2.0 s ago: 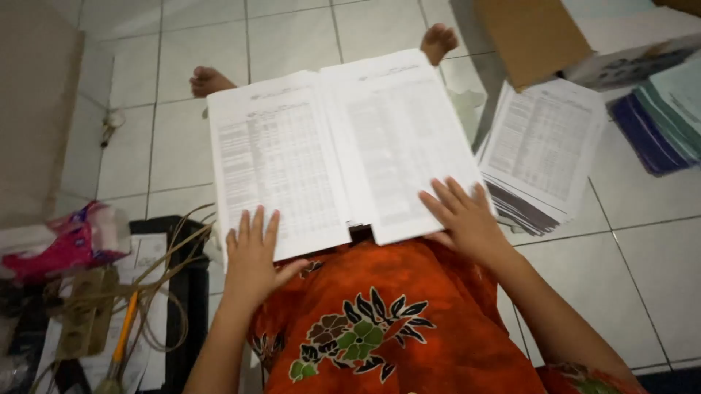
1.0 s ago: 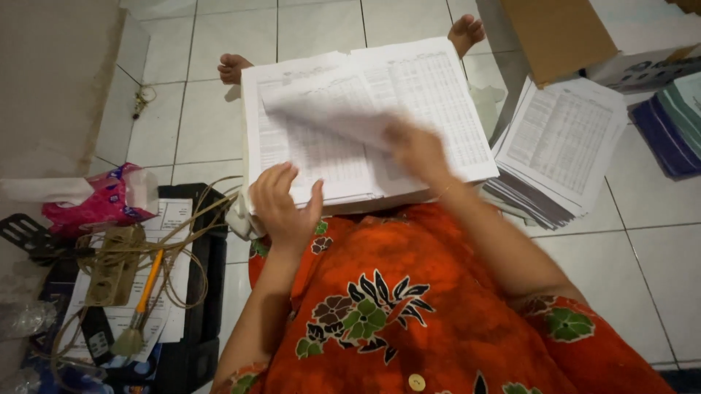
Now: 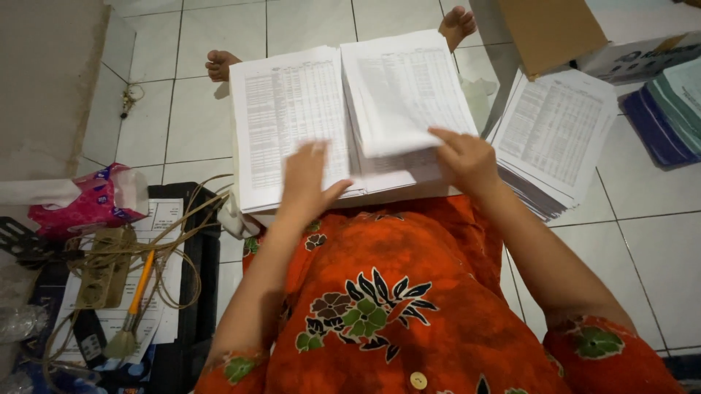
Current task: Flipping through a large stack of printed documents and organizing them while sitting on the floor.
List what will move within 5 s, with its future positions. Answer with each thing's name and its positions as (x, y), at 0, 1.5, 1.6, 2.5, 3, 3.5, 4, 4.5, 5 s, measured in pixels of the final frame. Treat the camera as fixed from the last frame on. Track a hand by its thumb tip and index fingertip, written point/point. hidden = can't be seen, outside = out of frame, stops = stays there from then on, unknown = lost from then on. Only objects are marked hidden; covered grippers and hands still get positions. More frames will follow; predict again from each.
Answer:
set of white printed sheets: (396, 96) (306, 133) (307, 133) (406, 95) (408, 90) (307, 122) (338, 47) (399, 99) (412, 102)
left hand: (354, 185)/(328, 143) (309, 202)/(306, 202) (309, 204)/(307, 202) (391, 180)/(380, 171) (349, 172)/(320, 135) (293, 221)/(292, 202) (348, 184)/(339, 163) (379, 183)/(380, 179) (376, 175)/(372, 178)
right hand: (440, 145)/(439, 150) (328, 200)/(330, 196) (327, 199)/(329, 194) (431, 158)/(434, 160) (450, 128)/(446, 127) (343, 174)/(329, 173) (426, 78)/(425, 51) (436, 143)/(429, 117) (435, 174)/(437, 170)

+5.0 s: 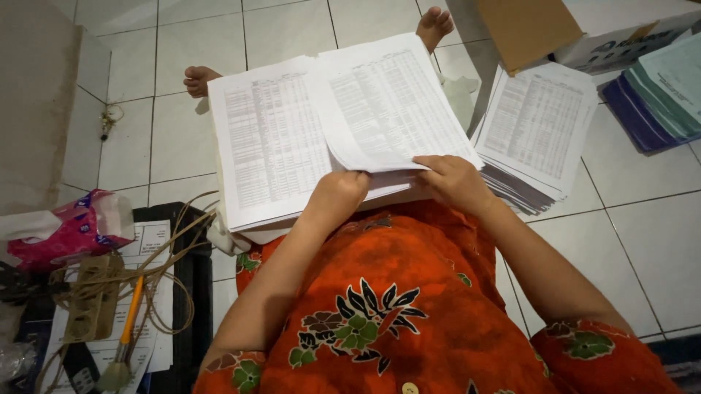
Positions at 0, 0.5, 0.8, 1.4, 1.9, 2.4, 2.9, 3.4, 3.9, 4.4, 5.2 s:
set of white printed sheets: (392, 109) (326, 64) (301, 139) (303, 167) (312, 201) (317, 92) (343, 86) (365, 59) (352, 77) (440, 86) (528, 124)
left hand: (363, 184)/(358, 188) (302, 232)/(275, 198) (275, 233)/(282, 225) (239, 227)/(265, 229) (279, 254)/(261, 220) (271, 179)/(254, 162) (281, 151)/(249, 121) (287, 140)/(283, 120) (300, 159)/(300, 142) (393, 150)/(385, 117) (415, 163)/(409, 134)
right hand: (421, 179)/(423, 175) (379, 103)/(385, 114) (331, 200)/(339, 195) (359, 230)/(319, 223) (390, 193)/(384, 162) (404, 134)/(409, 109) (407, 120)/(428, 89) (415, 119)/(424, 95) (404, 143)/(406, 126) (496, 154)/(498, 138) (566, 160)/(575, 157)

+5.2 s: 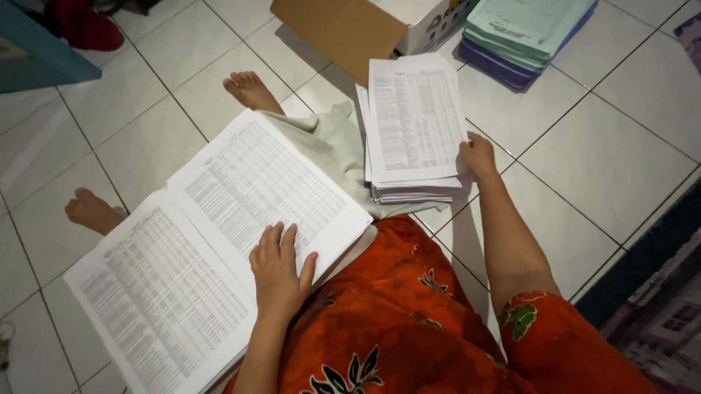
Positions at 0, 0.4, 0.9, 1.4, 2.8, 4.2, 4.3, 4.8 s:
set of white printed sheets: hidden hidden (292, 224) (282, 228) (261, 223) (162, 238) (201, 221) (252, 217)
left hand: (315, 253)/(293, 227) (275, 267)/(253, 254) outside/(210, 365) (214, 388)/(208, 366) outside/(186, 385) (290, 302)/(252, 269) (292, 305)/(259, 276) (277, 304)/(270, 302)
right hand: (463, 141)/(470, 132) (352, 210)/(358, 186) (359, 268)/(334, 254) (348, 292)/(324, 263) (328, 249)/(323, 251) (268, 217)/(234, 241) (279, 224)/(257, 217) (311, 269)/(312, 262)

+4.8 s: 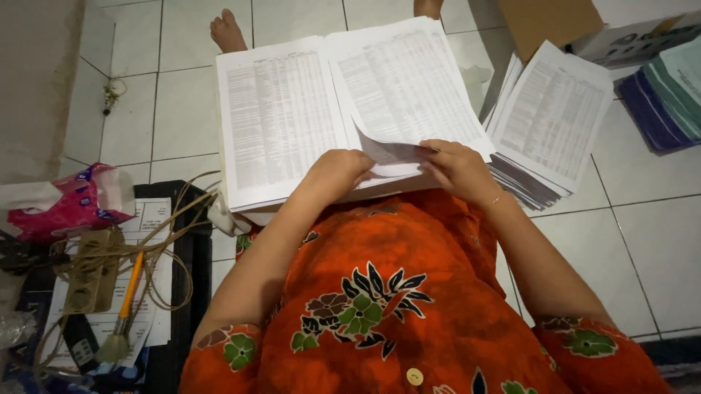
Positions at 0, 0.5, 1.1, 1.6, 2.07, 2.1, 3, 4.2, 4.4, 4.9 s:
set of white printed sheets: (405, 93) (369, 61) (298, 125) (315, 85) (377, 50) (381, 57) (405, 91) (407, 90) stops
left hand: (372, 179)/(365, 176) (318, 185)/(285, 150) (280, 198)/(284, 197) (344, 192)/(340, 184) (379, 189)/(371, 159) (379, 189)/(371, 159) (364, 184)/(372, 165) (373, 161)/(367, 163) (373, 163)/(367, 164) (371, 173)/(364, 165)
right hand: (423, 166)/(424, 162) (422, 101)/(402, 96) (311, 197)/(310, 188) (365, 119)/(366, 117) (415, 116)/(418, 102) (416, 124)/(415, 123) (422, 165)/(417, 161) (421, 175)/(428, 165) (420, 177)/(427, 165) (413, 184)/(422, 163)

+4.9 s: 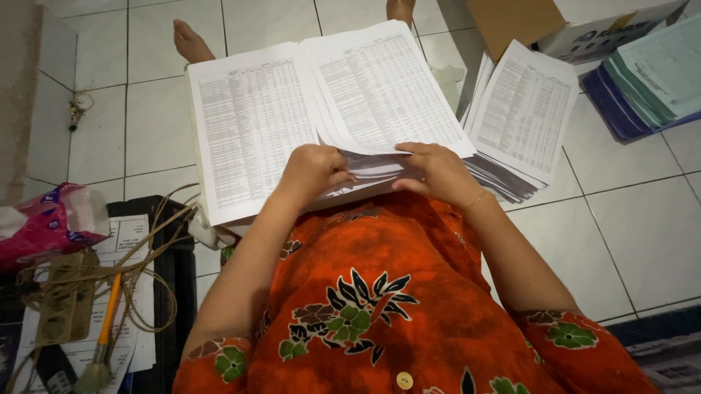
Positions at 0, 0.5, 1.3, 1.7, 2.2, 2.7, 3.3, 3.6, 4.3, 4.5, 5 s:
set of white printed sheets: (386, 94) (365, 115) (274, 123) (339, 18) (385, 94) (389, 95) (388, 95) (386, 95) (375, 72) (319, 34) (262, 135)
left hand: (352, 178)/(344, 170) (322, 173)/(298, 134) (274, 200)/(271, 197) (351, 188)/(346, 171) (355, 182)/(353, 172) (358, 169)/(356, 168) (347, 169)/(349, 167) (346, 168)/(349, 167) (318, 200)/(276, 150) (291, 219)/(252, 177) (274, 210)/(274, 208)
right hand: (394, 187)/(401, 166) (417, 126)/(411, 128) (304, 186)/(301, 180) (437, 66)/(427, 48) (400, 166)/(394, 164) (400, 170)/(404, 165) (399, 162)/(399, 155) (396, 161)/(397, 154) (421, 100)/(423, 107) (379, 53)/(365, 51) (297, 220)/(294, 200)

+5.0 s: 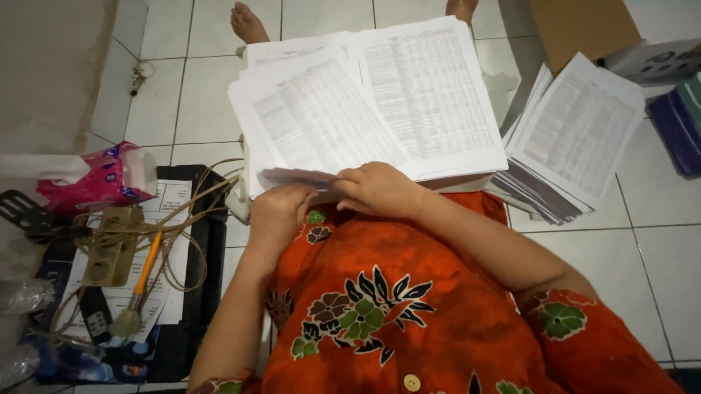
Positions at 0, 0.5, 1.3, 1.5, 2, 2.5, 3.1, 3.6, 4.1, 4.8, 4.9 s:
set of white printed sheets: (315, 120) (323, 134) (323, 169) (320, 154) (355, 118) (401, 14) (382, 43) (402, 24) (675, 71) (615, 115) (628, 109)
left hand: (316, 195)/(316, 193) (226, 196)/(245, 196) (285, 219)/(280, 199) (279, 216)/(272, 187) (284, 125)/(284, 125) (315, 106)/(283, 62) (316, 127)/(308, 101) (338, 151)/(333, 120) (548, 123)/(549, 96) (573, 141)/(553, 118) (562, 114)/(546, 85)
right hand: (338, 208)/(337, 187) (346, 205)/(354, 204) (415, 168)/(426, 185) (415, 159)/(414, 173) (411, 126)/(415, 90) (456, 81)/(485, 35) (430, 130)/(439, 93) (448, 145)/(453, 117) (625, 177)/(662, 160) (592, 184)/(606, 184) (598, 189)/(625, 189)

